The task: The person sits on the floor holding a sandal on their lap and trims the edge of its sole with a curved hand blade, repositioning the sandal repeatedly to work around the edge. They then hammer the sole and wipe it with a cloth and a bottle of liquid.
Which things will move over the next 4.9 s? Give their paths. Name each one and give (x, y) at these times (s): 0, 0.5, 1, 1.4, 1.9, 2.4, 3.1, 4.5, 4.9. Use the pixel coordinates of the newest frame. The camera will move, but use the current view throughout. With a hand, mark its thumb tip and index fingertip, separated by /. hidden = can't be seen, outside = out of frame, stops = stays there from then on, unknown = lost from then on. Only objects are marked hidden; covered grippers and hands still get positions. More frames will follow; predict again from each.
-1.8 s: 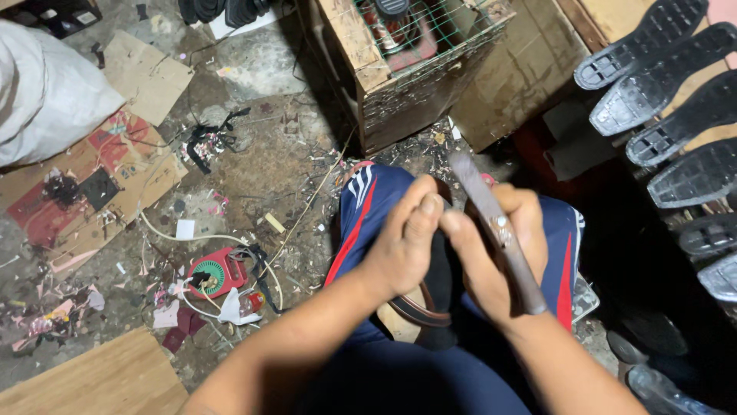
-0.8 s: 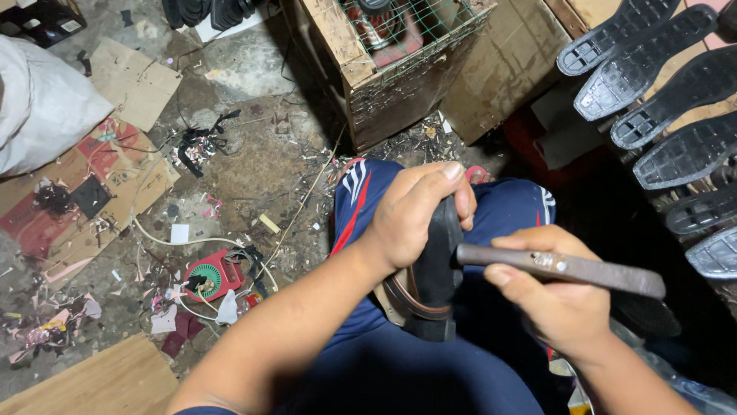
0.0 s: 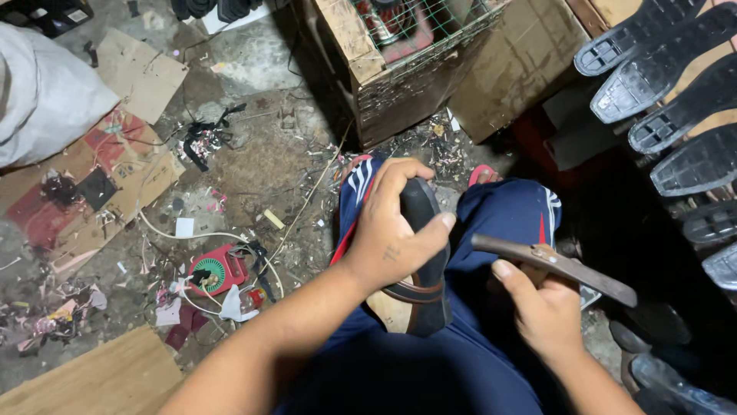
black shoe with brown strap on a wooden last: (421, 267) (410, 262) (402, 260) (422, 237) (454, 259) (459, 248) (477, 271) (447, 253) (447, 253)
cobbler's hammer with wooden handle: (550, 264) (529, 262) (524, 270) (546, 314) (544, 301) (579, 318) (604, 386) (598, 383) (590, 377)
left hand: (439, 215)/(422, 180) (396, 159)/(415, 182) (373, 143)/(397, 176) (399, 168)/(426, 168) (435, 201)/(448, 182) (461, 286)/(446, 216) (490, 310)/(485, 250) (532, 344)/(541, 308) (531, 345)/(536, 312)
right hand: (502, 268)/(504, 261) (506, 280)/(505, 245) (483, 284)/(488, 275) (508, 315)/(505, 297) (454, 313)/(493, 263) (522, 304)/(539, 276) (557, 359)/(567, 363) (554, 354)/(572, 363) (546, 352)/(570, 366)

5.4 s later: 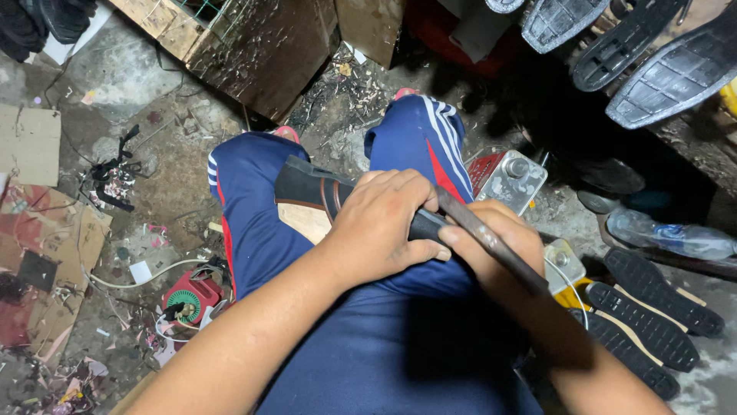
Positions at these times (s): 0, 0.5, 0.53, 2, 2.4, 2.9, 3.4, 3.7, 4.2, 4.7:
black shoe with brown strap on a wooden last: (328, 199) (330, 200) (330, 202) (327, 232) (325, 229) (317, 230) (320, 230) (321, 227) (326, 226) (340, 245)
cobbler's hammer with wooden handle: (489, 240) (518, 241) (521, 241) (460, 287) (427, 269) (415, 260) (410, 253) (435, 265) (488, 294) (421, 250)
left hand: (443, 257)/(424, 210) (445, 260)/(420, 210) (445, 260)/(421, 210) (294, 167)/(273, 179) (295, 166)/(272, 176) (283, 169)/(263, 173) (292, 171)/(268, 174) (291, 171)/(268, 172) (289, 165)/(273, 175) (313, 186)/(283, 182)
right hand: (448, 233)/(448, 216) (476, 242)/(473, 228) (476, 239)/(472, 225) (426, 287)/(438, 277) (395, 263)/(417, 260) (385, 256)/(414, 251) (382, 252)/(412, 243) (398, 263)/(432, 257) (443, 285)/(466, 285) (393, 255)/(403, 246)

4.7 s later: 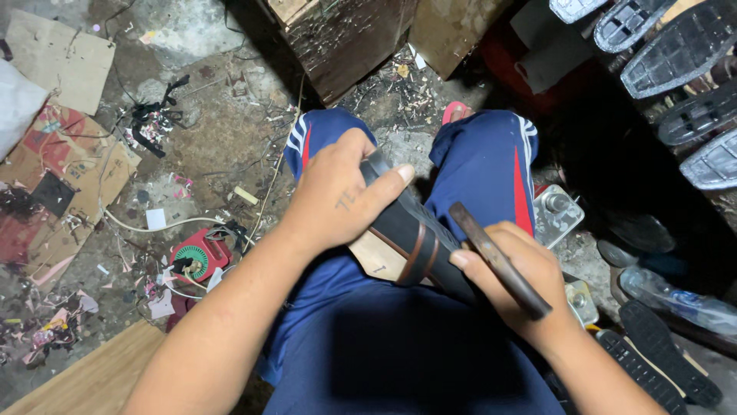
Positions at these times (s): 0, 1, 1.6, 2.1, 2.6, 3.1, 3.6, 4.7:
black shoe with brown strap on a wooden last: (412, 239) (378, 207) (350, 211) (346, 207) (348, 207) (282, 163) (378, 179) (420, 181)
cobbler's hammer with wooden handle: (499, 261) (507, 233) (485, 235) (489, 237) (484, 235) (477, 265) (493, 263) (493, 263)
left hand: (404, 176)/(368, 165) (388, 235)/(369, 155) (340, 127)/(356, 123) (332, 119)/(348, 123) (344, 129)/(349, 112) (308, 192)/(273, 113) (420, 244)/(418, 188) (215, 286)/(186, 282)
right hand: (459, 259)/(469, 253) (482, 238)/(497, 218) (462, 245)/(478, 223) (466, 251)/(485, 222) (479, 256)/(496, 225) (476, 280)/(480, 250) (439, 233)/(455, 167) (505, 156)/(497, 137)

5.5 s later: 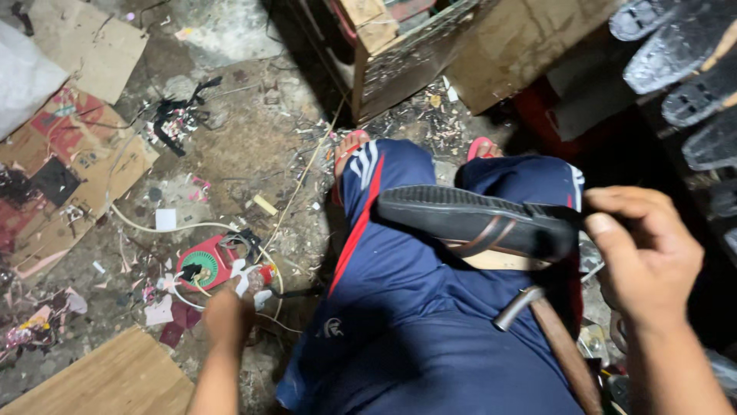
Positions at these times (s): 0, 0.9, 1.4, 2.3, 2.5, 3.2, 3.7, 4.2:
white cloth: (241, 280) (396, 319) (434, 313) (523, 290) (494, 289) (477, 286) (469, 286) (481, 289)
plastic bottle with yellow cap: (260, 277) (350, 283) (377, 275) (432, 259) (429, 255) (409, 240) stops
left hand: (256, 278)/(242, 268) (424, 363)/(423, 281) (460, 400)/(463, 267) (484, 295)/(491, 237) (476, 285)/(491, 230) (467, 260)/(503, 219) (468, 259)/(498, 221) (443, 264)/(463, 206)
right hand: (594, 219)/(595, 206) (444, 358)/(438, 333) (505, 315)/(497, 305) (555, 300)/(562, 266) (530, 296)/(531, 279) (514, 278)/(508, 262) (501, 273)/(492, 257) (517, 297)/(511, 286)

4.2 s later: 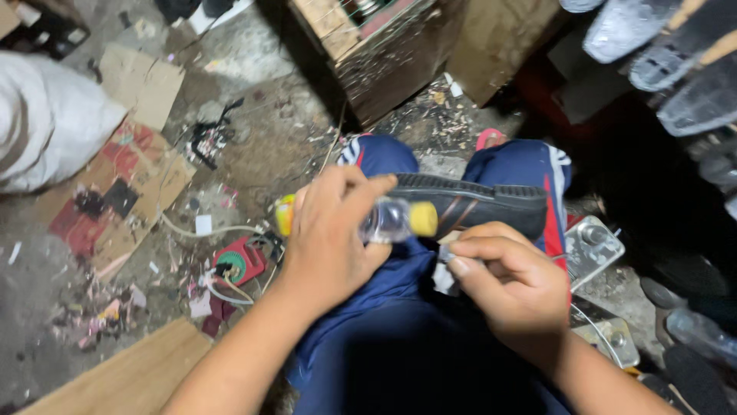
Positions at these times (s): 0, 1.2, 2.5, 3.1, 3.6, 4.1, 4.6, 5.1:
black shoe with brown strap on a wooden last: (463, 207) (463, 207) (484, 242) (481, 242) (480, 240) (481, 240) (481, 241) (475, 238)
white cloth: (446, 267) (597, 298) (555, 264) (558, 247) (550, 256) (553, 253) (554, 260) (558, 251)
plastic bottle with yellow cap: (357, 218) (292, 241) (299, 248) stops
left hand: (384, 238)/(388, 181) (304, 231)/(274, 229) (439, 289)/(454, 211) stops
right hand: (461, 268)/(454, 257) (633, 277)/(627, 273) (554, 234)/(558, 226) (543, 233)/(550, 231) (548, 228)/(555, 226) (545, 226)/(551, 222) (556, 218)/(557, 213) (537, 225)/(543, 222)

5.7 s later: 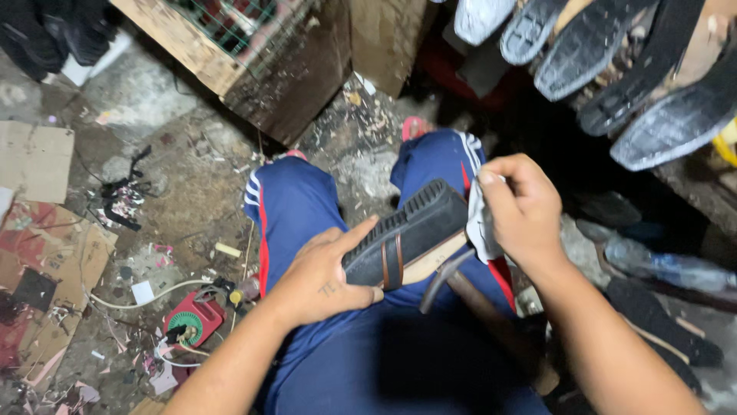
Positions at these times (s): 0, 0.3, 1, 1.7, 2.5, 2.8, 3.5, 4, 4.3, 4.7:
black shoe with brown strap on a wooden last: (405, 239) (413, 218) (312, 236) (311, 246) (316, 250) (314, 252) (317, 247) (322, 238) (327, 241) (326, 246)
white cloth: (479, 221) (474, 153) (319, 223) (318, 224) (317, 225) (323, 225) (338, 226) (348, 227) hidden hidden
left hand: (375, 299)/(373, 219) (405, 308)/(360, 207) (338, 252)/(289, 169) (340, 257)/(286, 187) (352, 261)/(290, 195) (349, 261)/(289, 199) (352, 263)/(299, 195) (343, 253)/(289, 193) (347, 257)/(293, 196) (353, 270)/(292, 205)
right hand: (485, 176)/(484, 175) (483, 134)/(476, 130) (335, 229)/(332, 215) (321, 226)/(322, 218) (326, 239)/(328, 228) (324, 243)/(326, 233) (332, 252)/(326, 235) (343, 260)/(337, 243) (350, 262)/(345, 245) (355, 235)/(353, 225)

